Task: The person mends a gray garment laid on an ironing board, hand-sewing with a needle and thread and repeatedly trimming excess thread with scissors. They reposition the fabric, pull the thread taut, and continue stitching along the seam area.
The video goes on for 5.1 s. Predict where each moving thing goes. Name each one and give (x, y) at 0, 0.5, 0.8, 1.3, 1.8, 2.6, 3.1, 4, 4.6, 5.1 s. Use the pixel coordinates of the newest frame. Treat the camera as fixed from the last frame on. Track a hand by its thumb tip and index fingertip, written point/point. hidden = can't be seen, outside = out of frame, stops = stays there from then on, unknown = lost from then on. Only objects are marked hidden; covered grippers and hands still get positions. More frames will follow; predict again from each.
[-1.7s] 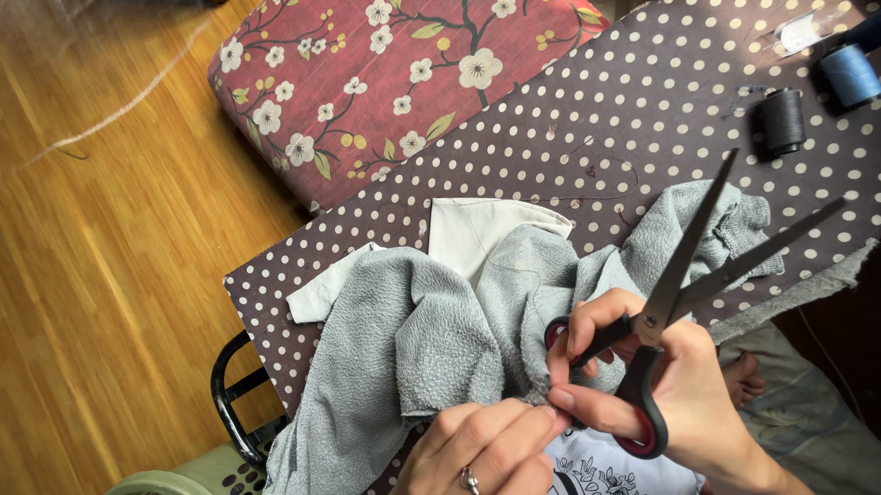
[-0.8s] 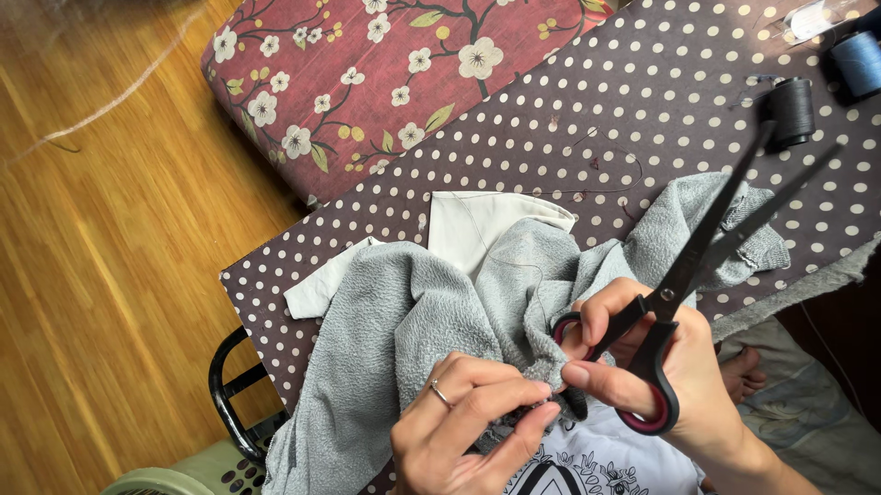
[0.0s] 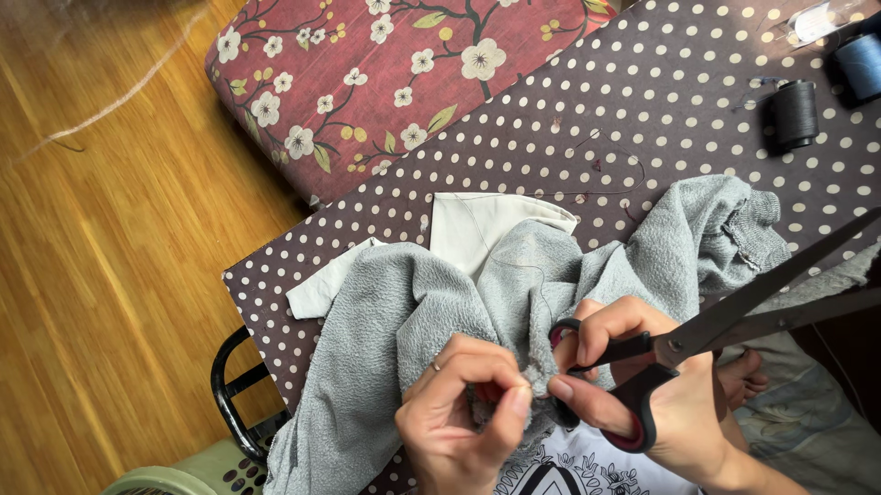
scissors with black and pink handles: (674, 345) (682, 325) (684, 328) (673, 343) (684, 338) (646, 329) (662, 327) (733, 441) (680, 372) (624, 448)
left hand: (522, 384)/(513, 382) (435, 410)/(440, 398) (505, 410)/(496, 393) (525, 403)/(515, 391) (450, 381)/(445, 378) (512, 421)/(521, 406) (548, 444)/(496, 406) (519, 406)/(515, 403) (532, 414)/(515, 400) (511, 402)/(495, 381)
right hand: (559, 387)/(589, 357) (568, 381)/(592, 348) (567, 383)/(591, 350) (558, 396)/(585, 353) (563, 394)/(590, 352) (553, 404)/(569, 358) (557, 397)/(577, 347) (561, 427)/(609, 392) (561, 407)/(591, 368) (652, 480)/(625, 450)

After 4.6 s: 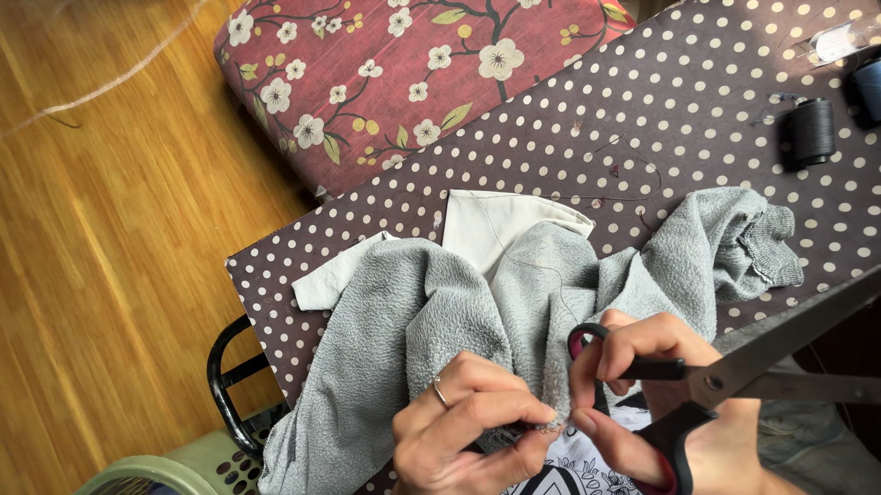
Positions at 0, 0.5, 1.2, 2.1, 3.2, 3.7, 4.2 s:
scissors with black and pink handles: (713, 382) (639, 455) (616, 459) (660, 458) (631, 113) (630, 135) (630, 135)
gray fleece garment: (515, 334) (513, 339) (517, 344) (519, 345) (492, 340) (497, 330) (505, 328)
left hand: (553, 418)/(539, 403) (531, 405)/(519, 384) (518, 403)/(511, 389) (495, 374)/(482, 361) (520, 396)/(501, 382) (530, 410)/(515, 396) (525, 403)/(513, 394)
right hand: (578, 412)/(613, 374) (662, 488)/(635, 457) (572, 475)/(562, 441) (585, 459)/(591, 410) (614, 169)/(601, 139) (667, 218)/(667, 196) (578, 423)/(566, 384)

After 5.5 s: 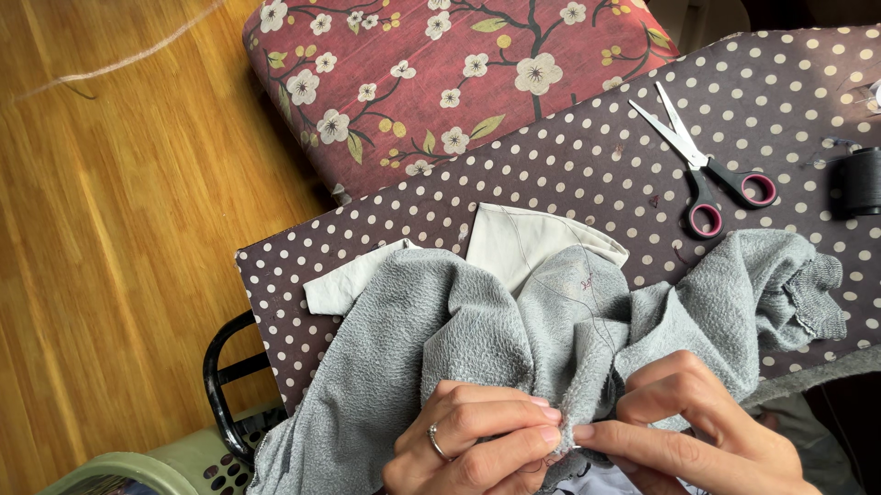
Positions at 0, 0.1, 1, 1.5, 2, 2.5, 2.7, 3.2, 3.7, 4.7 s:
sewing needle with thread: hidden hidden (571, 428) (575, 425) (592, 452) (596, 455) (593, 457) (588, 445) (570, 451) (577, 455)
left hand: (556, 430)/(548, 428) (559, 435)/(550, 432) (579, 436)/(550, 415) (585, 430)/(562, 425) (571, 447)/(567, 432) (571, 454)/(566, 438) (570, 452)/(565, 439) (596, 445)/(567, 424) (587, 449)/(564, 427) (567, 452)/(553, 430)
right hand: (601, 470)/(586, 421) (601, 470)/(585, 419) (582, 424)/(593, 406) (588, 425)/(604, 400) (609, 449)/(615, 420) (613, 457)/(616, 428) (610, 452)/(612, 426) (601, 437)/(617, 418) (579, 452)/(597, 431) (589, 469)/(592, 440)

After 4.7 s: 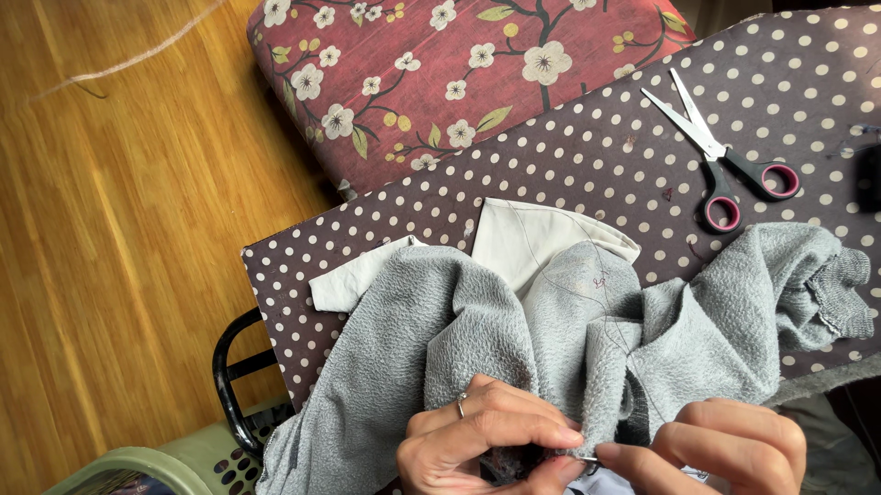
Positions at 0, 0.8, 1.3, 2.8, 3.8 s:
right hand: (600, 473)/(603, 445) (602, 474)/(603, 445) (602, 472)/(605, 445) (603, 450)/(609, 434) (595, 460)/(607, 439)

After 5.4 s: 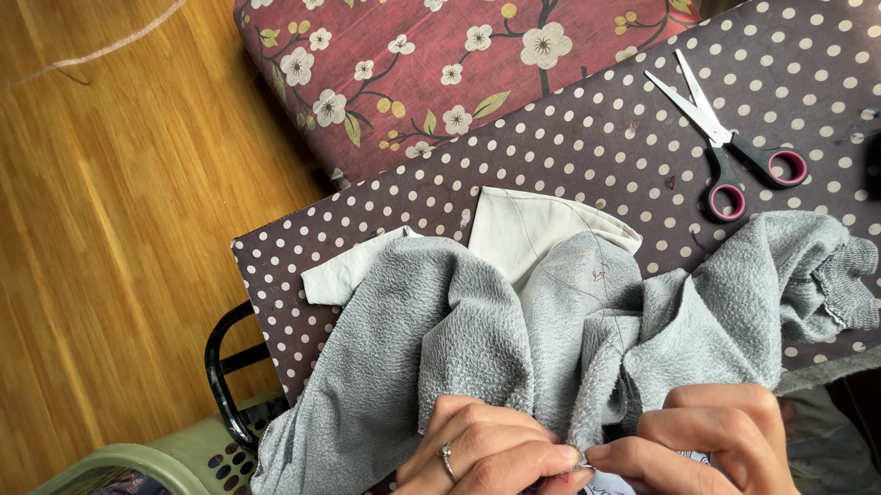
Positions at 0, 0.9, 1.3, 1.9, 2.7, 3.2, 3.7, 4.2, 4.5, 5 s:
sewing needle with thread: (584, 465) (584, 467) (584, 465) (584, 469) hidden hidden hidden hidden (589, 439) (587, 475)
left hand: (586, 464)/(560, 450) (588, 465)/(560, 449) (588, 463)/(559, 449) (589, 466)/(561, 453) outside/(591, 488) (593, 480)/(580, 460) (592, 482)/(579, 460) (599, 469)/(576, 457) (590, 465)/(568, 448) (587, 463)/(565, 448)
right hand: (591, 466)/(605, 440) (590, 476)/(604, 442) (590, 474)/(602, 442) (585, 469)/(606, 444) (588, 437)/(608, 406) (627, 470)/(636, 453) (608, 478)/(617, 454) (604, 476)/(597, 439) (598, 444)/(612, 415) (602, 480)/(606, 454)

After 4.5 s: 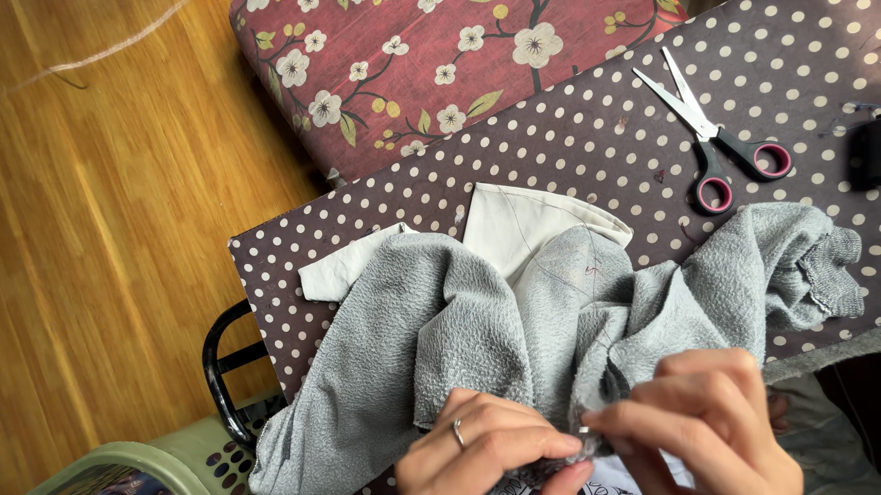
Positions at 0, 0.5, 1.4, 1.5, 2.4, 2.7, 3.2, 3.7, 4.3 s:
sewing needle with thread: (584, 430) (582, 465) (579, 458) (578, 457) (578, 453) (569, 439) (575, 422) (580, 433) (571, 420)
left hand: (585, 455)/(562, 439) (581, 453)/(560, 438) (575, 458)/(556, 440) (575, 459)/(556, 441) (581, 456)/(556, 440) (578, 449)/(555, 437) (572, 440)/(559, 421) (574, 439)/(558, 426) (583, 435)/(564, 421)
right hand: (593, 435)/(606, 406) (596, 471)/(600, 444) (597, 454)/(603, 429) (598, 453)/(601, 427) (582, 443)/(603, 427) (568, 432)/(588, 414) (584, 419)/(607, 402) (585, 430)/(597, 414) (579, 426)/(600, 398)

